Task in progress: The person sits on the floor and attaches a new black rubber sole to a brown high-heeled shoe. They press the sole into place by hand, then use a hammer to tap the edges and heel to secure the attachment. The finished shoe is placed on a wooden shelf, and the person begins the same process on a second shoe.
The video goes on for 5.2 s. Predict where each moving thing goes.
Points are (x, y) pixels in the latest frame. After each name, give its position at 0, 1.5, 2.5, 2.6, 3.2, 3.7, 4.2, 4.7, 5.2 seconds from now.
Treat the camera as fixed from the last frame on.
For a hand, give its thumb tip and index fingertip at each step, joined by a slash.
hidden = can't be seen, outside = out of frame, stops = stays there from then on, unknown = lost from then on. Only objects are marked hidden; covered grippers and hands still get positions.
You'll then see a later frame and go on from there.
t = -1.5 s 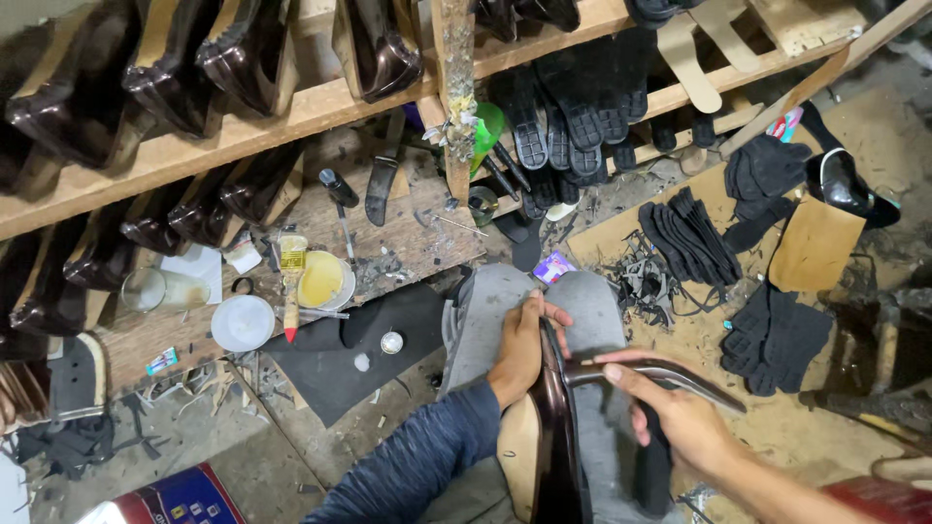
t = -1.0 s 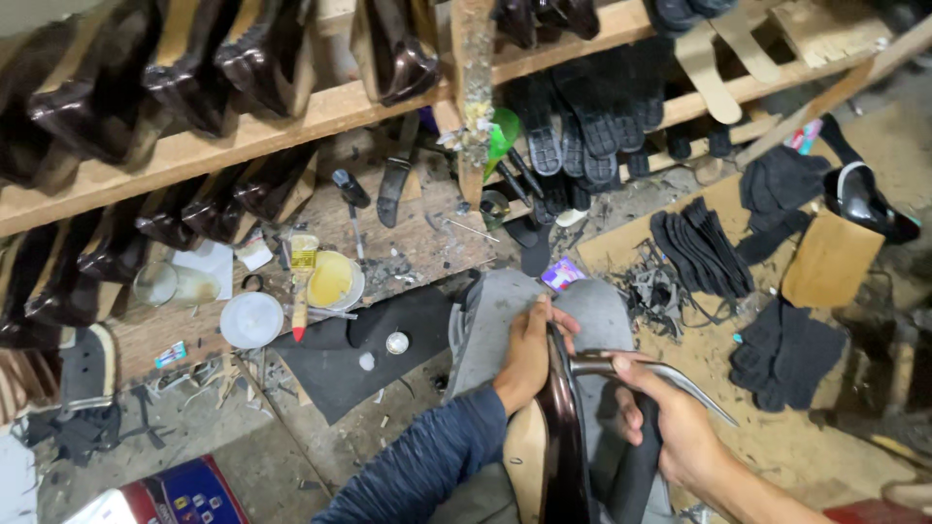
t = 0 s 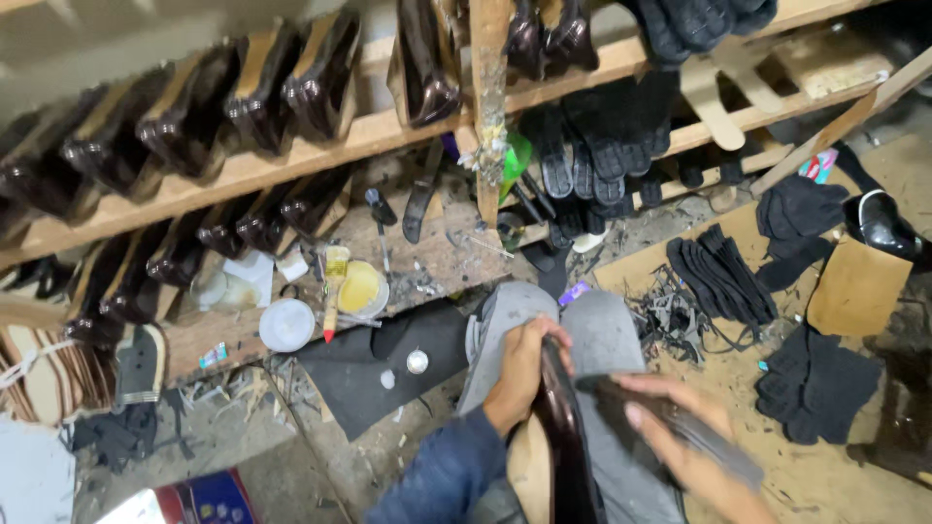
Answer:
brown shoe on wooden last with black sole: (556, 444) (587, 380) (575, 382) (578, 385) (577, 378) (582, 356) (563, 324) (579, 350) (592, 373)
cobbler's hammer with black handle: (667, 419) (695, 499) (695, 499) (695, 499) (695, 499) (695, 499) (686, 490) (726, 433) (761, 483)
left hand: (541, 317)/(566, 340) (572, 334)/(532, 232) (555, 318)/(517, 237) (560, 327)/(521, 237) (562, 385)/(560, 320) (640, 389)/(574, 261) (587, 321)/(583, 273) (571, 256)/(611, 295) (582, 284)/(626, 325)
right hand: (637, 413)/(631, 388) (552, 449)/(671, 403) (541, 462)/(656, 406) (544, 452)/(661, 411) (554, 442)/(658, 376) (561, 435)/(649, 369) (601, 487)/(612, 448) (674, 399)/(659, 357) (681, 451)/(669, 394)

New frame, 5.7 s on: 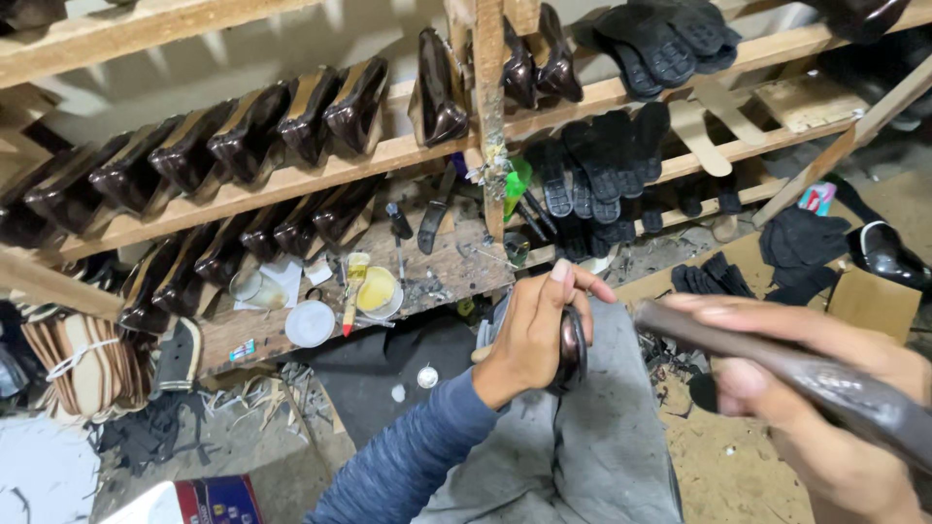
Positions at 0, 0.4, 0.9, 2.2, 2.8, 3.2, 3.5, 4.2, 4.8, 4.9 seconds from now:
brown shoe on wooden last with black sole: (568, 349) (547, 340) (517, 312) (496, 303) (570, 370) (576, 374) (577, 371) (632, 330) (573, 326) (574, 326)
cobbler's hammer with black handle: (801, 378) (689, 382) (634, 347) hidden hidden hidden hidden (572, 507) (766, 416) outside
left hand: (558, 266)/(604, 301) (530, 250)/(583, 285) (490, 220)/(536, 247) (416, 203)/(456, 216) (519, 265)/(527, 233) (531, 268)/(535, 237) (535, 269)/(532, 243) (587, 385)/(606, 288) (549, 356)/(588, 285) (549, 354)/(589, 284)
right hand: (709, 347)/(691, 294) (623, 386)/(616, 343) (579, 344)/(576, 311) (519, 410)/(561, 332) (609, 461)/(539, 391) (628, 454)/(534, 372) (632, 438)/(526, 372) (642, 504)/(624, 477) (725, 457)/(736, 456) (885, 500)/(854, 469)

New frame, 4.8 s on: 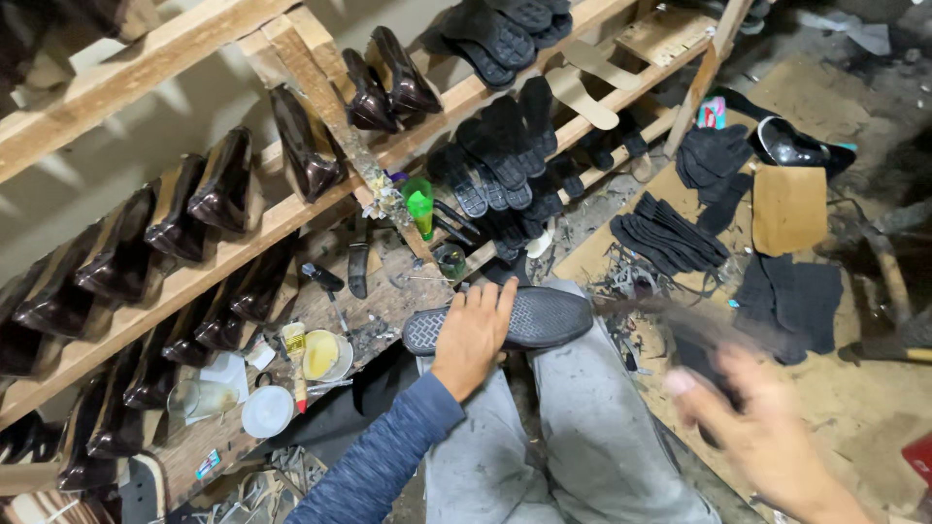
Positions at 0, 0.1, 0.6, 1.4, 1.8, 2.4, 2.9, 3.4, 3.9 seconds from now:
cobbler's hammer with black handle: (702, 342) (869, 312) (756, 375) (582, 321) (572, 322) (517, 335) (502, 334) (532, 344) (626, 335)
left hand: (502, 355)/(511, 276) (501, 354)/(511, 275) (502, 352)/(507, 279) (433, 310)/(431, 302) (440, 312)/(439, 304) (418, 319)/(435, 305) (406, 324)/(436, 312) (400, 330)/(437, 314) (397, 328)/(438, 315)
right hand: (682, 393)/(693, 387) (802, 393)/(773, 371) (660, 359)/(657, 357) (578, 357)/(584, 355) (555, 355)/(557, 358) (521, 371)/(525, 351) (504, 363)/(510, 349) (511, 367)/(513, 368) (614, 372)/(624, 334)

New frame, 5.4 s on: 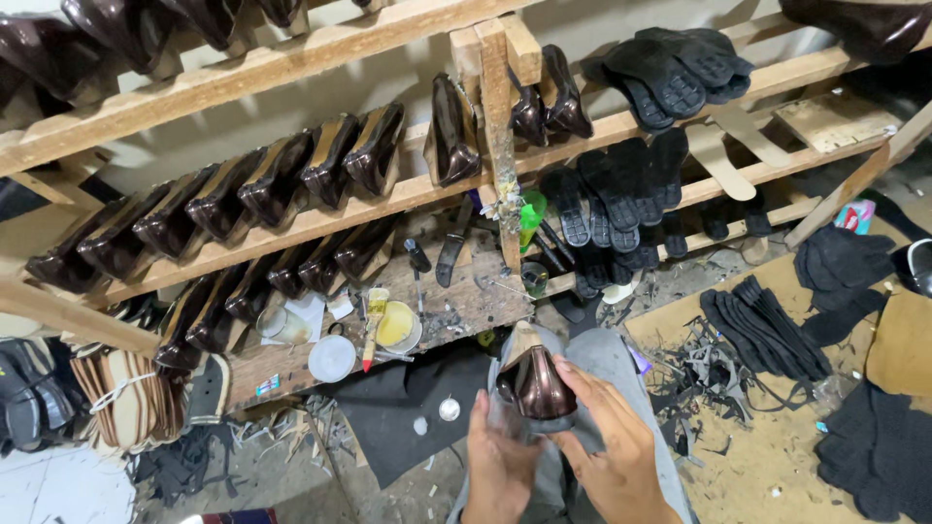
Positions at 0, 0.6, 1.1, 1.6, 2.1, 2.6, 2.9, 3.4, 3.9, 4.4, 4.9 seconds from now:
brown shoe on wooden last with black sole: (534, 378) (548, 353) (557, 325) (563, 319) (566, 329) (571, 355) (576, 376) (546, 407) (534, 390) (546, 386) (557, 391)
left hand: (478, 393)/(514, 380) (511, 311)/(544, 304) (513, 289)/(544, 281) (525, 283)/(556, 274) (488, 283)/(532, 258) (532, 304)/(494, 254) (487, 294)/(503, 272) (481, 330)/(495, 317) (515, 348)/(516, 341) (544, 379)/(535, 354) (574, 421)/(550, 383)
right hand: (556, 430)/(566, 368) (591, 430)/(623, 362) (595, 408)/(611, 353) (600, 381)/(611, 335) (585, 392)/(601, 341) (648, 407)/(591, 376) (617, 459)/(620, 392) (574, 477)/(584, 425) (553, 432)/(555, 411) (568, 440)/(581, 408) (575, 445)/(598, 410)

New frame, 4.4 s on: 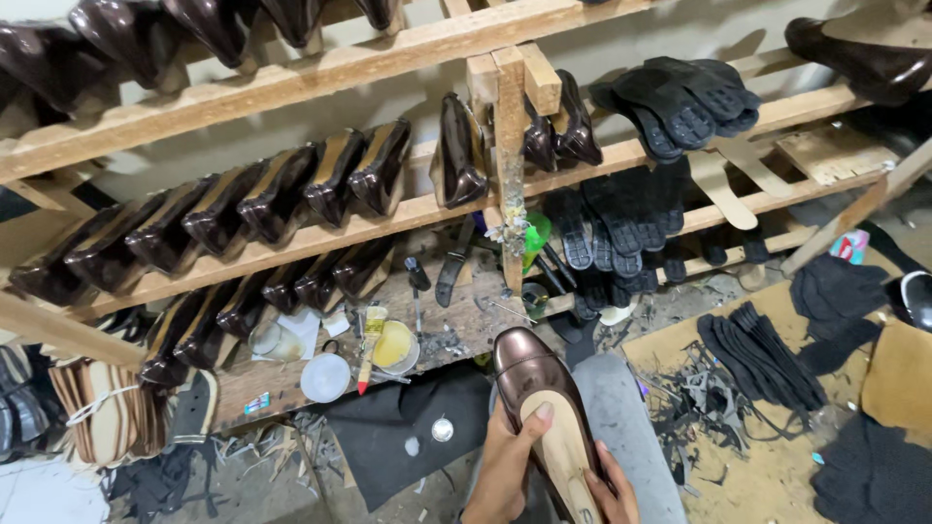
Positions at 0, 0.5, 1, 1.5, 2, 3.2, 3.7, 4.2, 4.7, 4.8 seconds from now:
brown shoe on wooden last with black sole: (548, 415) (566, 423) (666, 376) (868, 83) (823, 45) (729, 42) stops
left hand: (544, 407)/(535, 379) (573, 450)/(548, 408) (602, 409)/(585, 366) (572, 427)/(569, 409) (550, 421)/(553, 407) (619, 379)/(583, 349) (613, 403)/(608, 359) (547, 353)/(555, 328) (586, 429)/(589, 427) (587, 431)/(581, 431)
right hand: (566, 468)/(580, 436) (574, 474)/(598, 439) (637, 470)/(657, 412) (854, 142)/(897, 109) (818, 47)/(882, 2) (635, 370)/(579, 345) (637, 382)/(585, 345) (593, 402)/(605, 359) (625, 415)/(639, 366) (629, 419)/(641, 370)

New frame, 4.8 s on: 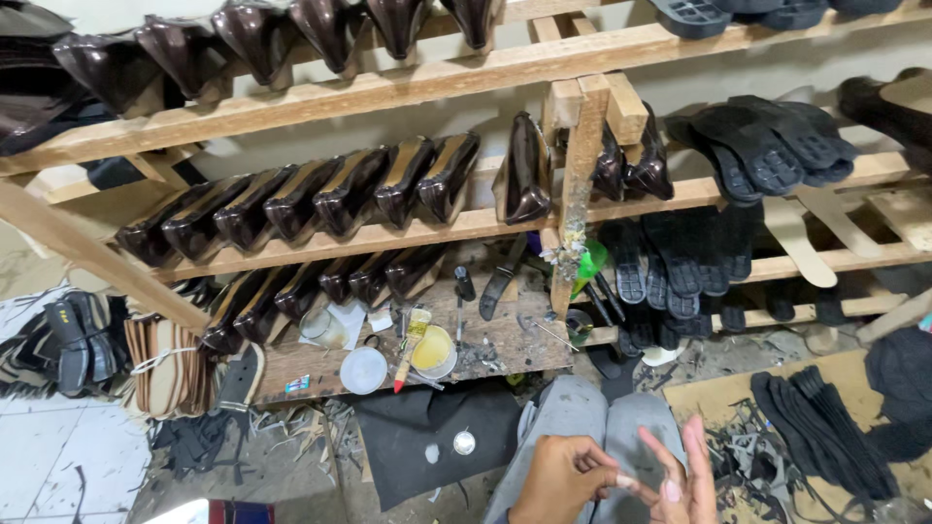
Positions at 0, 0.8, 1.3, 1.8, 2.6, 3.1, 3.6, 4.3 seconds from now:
glossy brown shoe on last without sole: (473, 19) (473, 19) (473, 19) (473, 19) (479, 1) (481, 21) (482, 35) hidden
left hand: (623, 473)/(615, 472) (620, 476)/(611, 475) (492, 299)/(497, 288) (632, 418)/(631, 374) outside unknown
right hand: (670, 469)/(689, 420) (696, 473)/(693, 424) (593, 445)/(593, 422) (669, 417)/(652, 367) (560, 430)/(573, 386) (564, 427)/(572, 391) (575, 430)/(580, 395) (585, 429)/(591, 394)

